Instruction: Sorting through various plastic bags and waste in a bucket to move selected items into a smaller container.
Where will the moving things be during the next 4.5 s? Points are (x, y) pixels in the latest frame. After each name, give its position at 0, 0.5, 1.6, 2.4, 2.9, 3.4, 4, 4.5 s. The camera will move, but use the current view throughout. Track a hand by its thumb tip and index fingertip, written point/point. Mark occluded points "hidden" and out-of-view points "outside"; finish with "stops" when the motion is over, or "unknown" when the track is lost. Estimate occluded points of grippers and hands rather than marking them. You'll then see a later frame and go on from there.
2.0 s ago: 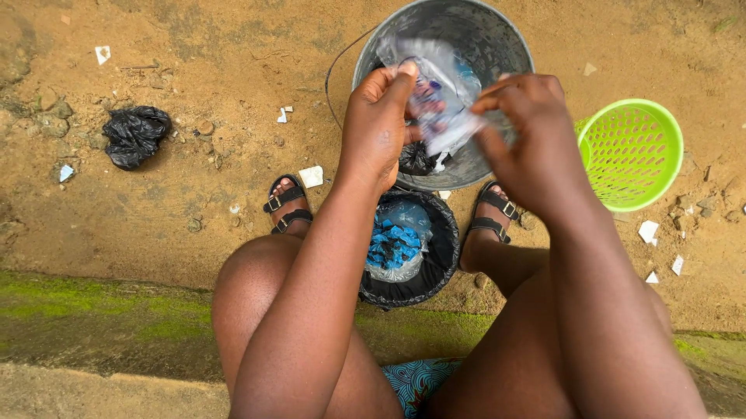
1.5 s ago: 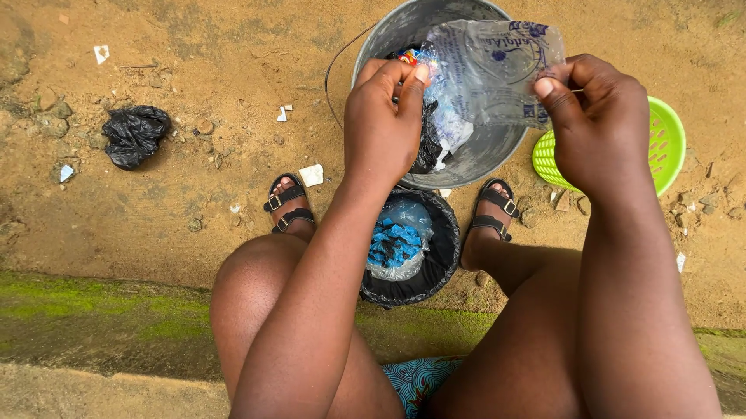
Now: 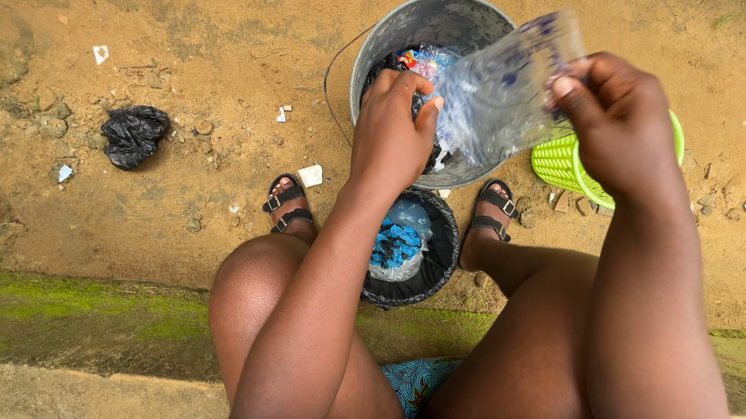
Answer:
clear water sachet with dark blue print: (511, 88) (491, 131) (524, 62) (490, 51) (481, 70) (543, 81) (492, 153) (476, 131)
left hand: (438, 104)/(425, 93) (460, 126)/(451, 117) (448, 108)/(442, 102) (445, 93)/(439, 87) (448, 93)/(446, 84) (438, 103)/(436, 92) (436, 89)/(430, 93) (409, 89)/(424, 85)
right hand: (560, 84)/(555, 86) (523, 112)/(523, 103) (543, 90)/(542, 78) (527, 105)/(539, 89) (523, 108)/(531, 93) (546, 85)/(563, 88) (509, 149)/(500, 139) (518, 132)/(508, 120)

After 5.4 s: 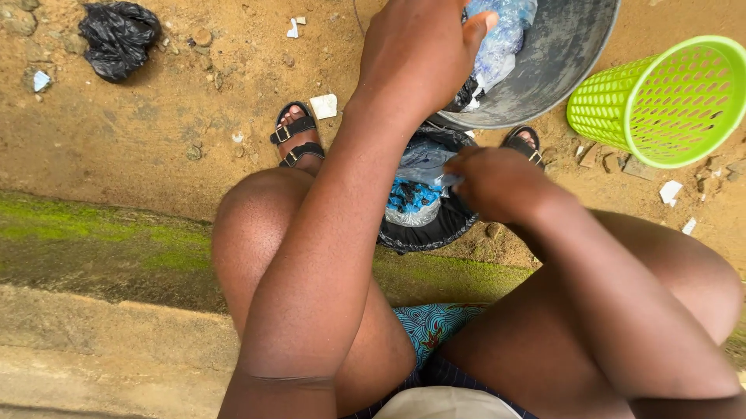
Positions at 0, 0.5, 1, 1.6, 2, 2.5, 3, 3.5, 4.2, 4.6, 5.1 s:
blue-tinted clear plastic bag: (511, 16) (511, 16) (511, 16) (511, 16) (511, 16) outside outside outside outside outside outside
left hand: (488, 24)/(464, 9) (482, 22)/outside outside outside/(449, 6) outside (467, 21)/(430, 5) (471, 18)/(437, 0) (484, 13)/outside outside outside outside
right hand: (463, 190)/(447, 171) (425, 225)/(419, 185) (428, 193)/(410, 169) (470, 88)/(464, 79) (481, 44)/(475, 36) (482, 16)/(481, 8) (469, 43)/(464, 22) outside (615, 27)/(611, 15) outside outside

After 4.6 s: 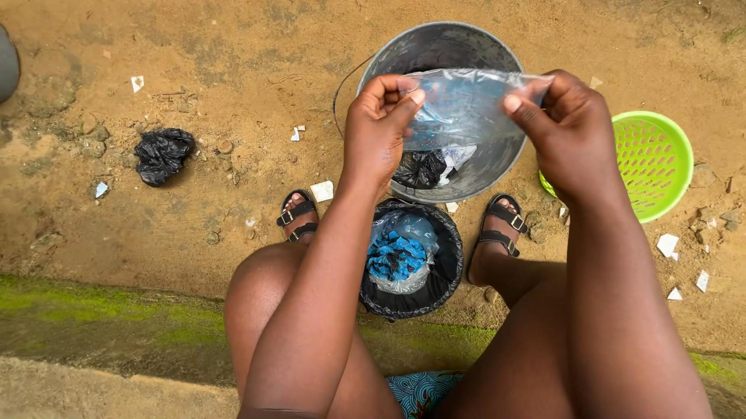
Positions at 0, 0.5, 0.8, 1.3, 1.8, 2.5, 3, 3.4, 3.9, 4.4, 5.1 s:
blue-tinted clear plastic bag: (469, 107) (452, 116) (433, 82) (450, 58) (463, 74) (447, 90) (437, 75) (436, 76) (434, 75) (442, 78) (455, 77)
left hand: (421, 96)/(417, 91) (411, 86)/(417, 87) (376, 73)/(389, 69) (390, 82)/(398, 73) (427, 115)/(401, 84) (446, 112)/(442, 96) (431, 101)/(426, 99) (426, 96)/(424, 84) (438, 99)/(426, 89) (430, 93)/(434, 84) (445, 116)/(438, 110)
right hand: (507, 108)/(517, 102) (515, 102)/(523, 100) (512, 92)/(507, 72) (484, 111)/(496, 107) (506, 109)/(511, 104) (518, 108)/(512, 98) (489, 115)/(501, 112) (481, 121)/(497, 118) (482, 121)/(496, 112) (476, 118)/(489, 111) (489, 107)/(502, 102)

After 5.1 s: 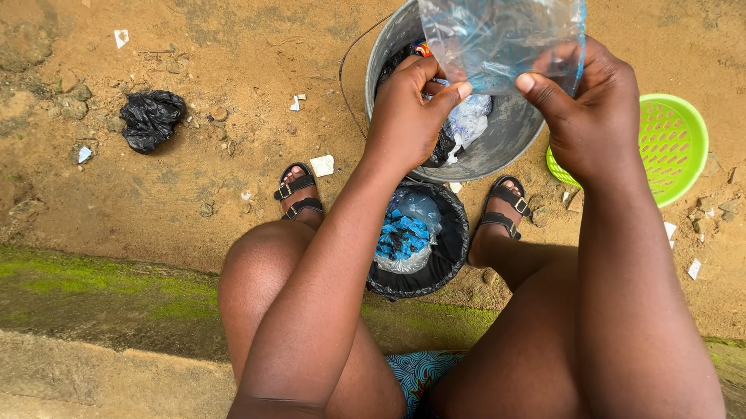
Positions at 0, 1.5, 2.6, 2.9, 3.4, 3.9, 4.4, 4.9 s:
blue-tinted clear plastic bag: (504, 42) (521, 57) (513, 73) (504, 65) (498, 55) (491, 53) (480, 46) (480, 50)
left hand: (468, 88)/(460, 82) (455, 99)/(452, 97) (474, 89)/(465, 62) (457, 71)/(453, 63) (464, 73)/(437, 75) (472, 89)/(459, 78) (465, 78)/(460, 61) (456, 70)/(453, 54)
right hand: (520, 80)/(535, 75) (545, 56)/(566, 51) (528, 72)/(549, 72) (519, 76)/(531, 52) (519, 84)/(527, 74) (522, 81)/(528, 73) (516, 77)/(542, 41) (524, 74)/(553, 46)

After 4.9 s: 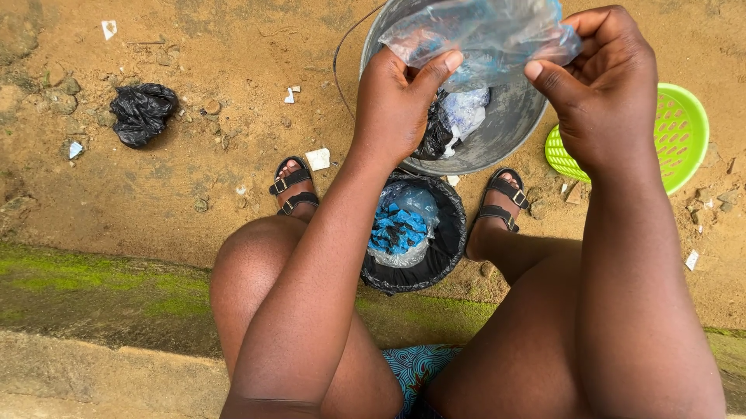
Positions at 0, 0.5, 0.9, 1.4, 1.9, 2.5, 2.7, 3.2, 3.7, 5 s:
blue-tinted clear plastic bag: (483, 40) (479, 39) (493, 88) (516, 81) (481, 158) (458, 161) (437, 205) (402, 217) stops
crinkled clear sachet with purple print: hidden hidden (452, 72) (452, 72) (452, 72) (452, 72) (452, 72) (452, 72) (452, 72) (465, 58)
left hand: (458, 61)/(454, 44) (453, 56)/(450, 38) (464, 90)/(453, 76) (447, 106)/(426, 81) (448, 90)/(429, 82) (431, 71)/(427, 76) (433, 68)/(428, 73) (431, 67)/(419, 71) (427, 58)/(416, 62) (428, 64)/(414, 54)
right hand: (528, 65)/(558, 36) (521, 72)/(552, 56) (514, 84)/(532, 74) (538, 69)/(556, 60) (506, 134)/(513, 129) (485, 151)/(485, 148) (460, 188)/(456, 186) (406, 249)/(404, 232) (399, 191)/(402, 182) (474, 78)/(485, 71)

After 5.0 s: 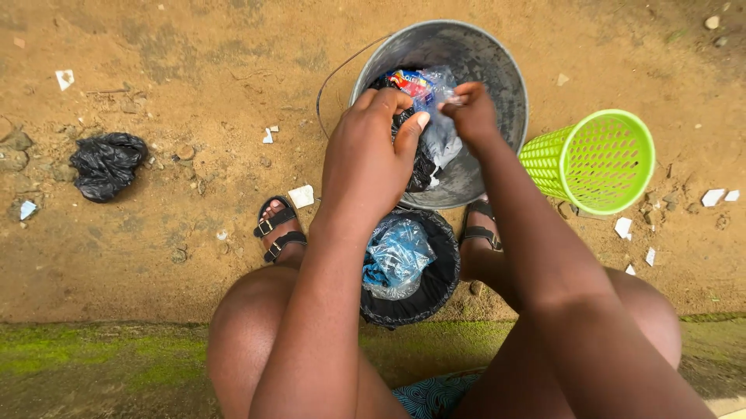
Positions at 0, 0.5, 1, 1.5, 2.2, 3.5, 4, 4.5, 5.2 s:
crinkled clear sachet with purple print: (438, 95) (502, 194) (491, 136) (483, 69) (483, 109) (490, 124) (487, 111) (475, 113) (508, 104)
left hand: (422, 118)/(405, 108) (463, 140)/(443, 111) (437, 107)/(425, 114) (419, 81)/(408, 83) (410, 95)/(402, 85) (431, 125)/(409, 64) (432, 94)/(427, 94) (412, 88)/(408, 83) (419, 136)/(412, 109)
right hand: (442, 107)/(451, 99) (529, 164)/(528, 149) (536, 100)/(533, 80) (470, 133)/(462, 120) (506, 106)/(503, 65) (516, 112)/(517, 103) (489, 130)/(489, 106) (493, 127)/(493, 115) (527, 108)/(527, 100)

